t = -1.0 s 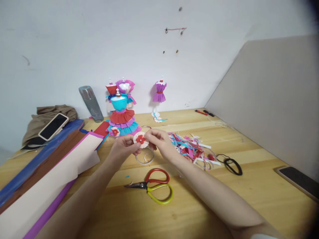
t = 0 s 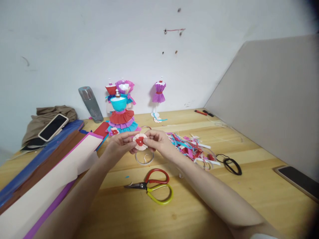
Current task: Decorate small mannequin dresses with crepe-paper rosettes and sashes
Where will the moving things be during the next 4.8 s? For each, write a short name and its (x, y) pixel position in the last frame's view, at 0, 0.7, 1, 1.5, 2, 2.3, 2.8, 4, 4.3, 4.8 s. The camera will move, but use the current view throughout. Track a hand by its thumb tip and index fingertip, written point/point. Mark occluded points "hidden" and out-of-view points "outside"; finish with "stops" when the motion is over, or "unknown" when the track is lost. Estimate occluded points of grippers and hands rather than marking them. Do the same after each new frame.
white paper rosette with red flower center: (141, 141) (140, 138) (140, 138) (138, 138) (136, 139) (135, 139) (132, 138) (132, 138) (137, 142) (138, 143)
scissors with red and yellow handles: (150, 187) (150, 187) (150, 187) (150, 187) (150, 187) (150, 187) (150, 187) (177, 146) (166, 150) (162, 154)
left hand: (139, 143)/(141, 134) (137, 139)/(137, 131) (137, 138)/(137, 132) (136, 137)/(138, 130) (139, 140)/(139, 141) (139, 141)/(139, 141) (136, 137)/(135, 139) (136, 138)/(135, 140) (141, 143)/(140, 144) (142, 144)/(140, 145)
right hand: (141, 139)/(143, 141) (140, 148)/(137, 129) (139, 147)/(137, 129) (139, 145)/(137, 132) (138, 146)/(137, 130) (138, 145)/(137, 133) (143, 146)/(144, 142) (172, 158)/(162, 142) (158, 159)/(156, 151) (153, 163)/(154, 155)

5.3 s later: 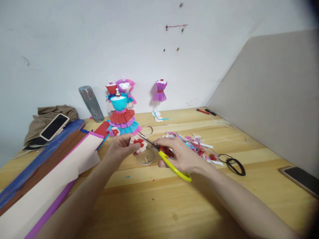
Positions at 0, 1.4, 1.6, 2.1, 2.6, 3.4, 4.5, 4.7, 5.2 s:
white paper rosette with red flower center: (139, 143) (137, 145) (135, 141) (140, 148) (141, 150) (141, 150) (129, 138) (129, 138) (132, 141)
scissors with red and yellow handles: (163, 154) (168, 150) (167, 150) (164, 157) (163, 158) (163, 158) (149, 195) (147, 198) (150, 194)
left hand: (144, 145)/(141, 146) (141, 146)/(140, 147) (138, 143)/(136, 144) (146, 151)/(142, 152) (148, 153)/(144, 154) (147, 152)/(143, 155) (131, 139)/(131, 140) (134, 140)/(133, 140) (135, 143)/(134, 143)
right hand: (153, 163)/(157, 155) (155, 154)/(164, 152) (155, 157)/(169, 154) (157, 166)/(161, 160) (156, 167)/(162, 162) (152, 167)/(163, 161) (152, 197)/(146, 188) (152, 201)/(143, 187) unknown

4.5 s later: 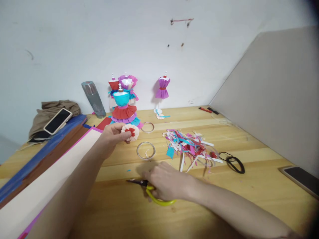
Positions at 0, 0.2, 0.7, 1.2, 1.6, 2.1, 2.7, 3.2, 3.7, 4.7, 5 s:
white paper rosette with red flower center: (131, 133) (131, 133) (133, 135) (136, 139) (136, 138) (137, 138) (136, 136) (136, 135) (139, 137) (144, 135) (145, 134)
scissors with red and yellow handles: (150, 187) (147, 188) (150, 183) (154, 178) stops
left hand: (133, 133)/(133, 134) (135, 134)/(135, 134) (137, 137)/(136, 138) (141, 141)/(139, 141) (140, 140)/(139, 141) (141, 139)/(139, 140) (139, 136)/(138, 138) (140, 135)/(139, 137) (144, 137)/(144, 134) (145, 138)/(145, 134) (140, 132)/(139, 137)

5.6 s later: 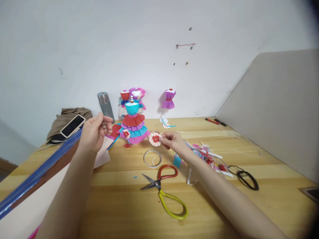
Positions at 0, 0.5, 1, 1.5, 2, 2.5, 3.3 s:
white paper rosette with red flower center: (156, 139) (151, 131) (133, 118) (135, 116) (134, 119) (136, 117) (138, 118)
left hand: (103, 112)/(110, 121) (104, 111)/(111, 120) (112, 100)/(118, 105) (114, 100)/(124, 101) (120, 101)/(126, 101) (121, 102)/(128, 102) (110, 100)/(117, 102)
right hand: (157, 139)/(162, 143) (152, 129)/(156, 135) (135, 117)/(138, 121) (137, 116)/(140, 120) (136, 118)/(139, 121) (138, 116)/(140, 119) (141, 118)/(143, 122)

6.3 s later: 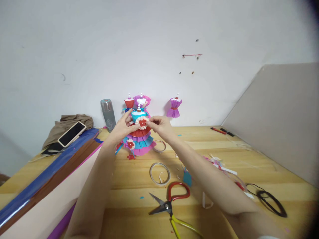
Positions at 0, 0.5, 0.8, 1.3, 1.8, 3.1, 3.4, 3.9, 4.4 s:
white paper rosette with red flower center: (143, 123) (138, 130) (140, 134) (144, 133) (146, 131) (160, 143) (162, 147) (162, 147) (162, 143)
left hand: (142, 126)/(135, 108) (132, 120)/(127, 108) (129, 114)/(130, 117) (130, 118)/(129, 125) (122, 124)/(122, 129) unknown
right hand: (145, 122)/(147, 127) (141, 128)/(145, 133) (143, 133)/(147, 137) (147, 131)/(149, 134) (149, 130)/(151, 133) (162, 142)/(164, 146) (164, 146)/(165, 150) (164, 144)/(167, 150) (163, 144)/(167, 148)

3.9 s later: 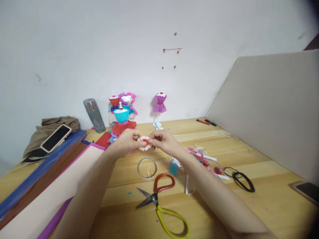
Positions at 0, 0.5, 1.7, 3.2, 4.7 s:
white paper rosette with red flower center: (145, 143) (144, 140) (142, 137) (125, 127) (124, 126)
left hand: (149, 145)/(145, 143) (148, 140)/(147, 140) (105, 114)/(108, 119) (115, 115)/(121, 115) (128, 129)/(126, 119)
right hand: (146, 140)/(149, 146) (144, 141)/(149, 144) (144, 139)/(147, 141) (129, 126)/(131, 127) (127, 124)/(129, 128)

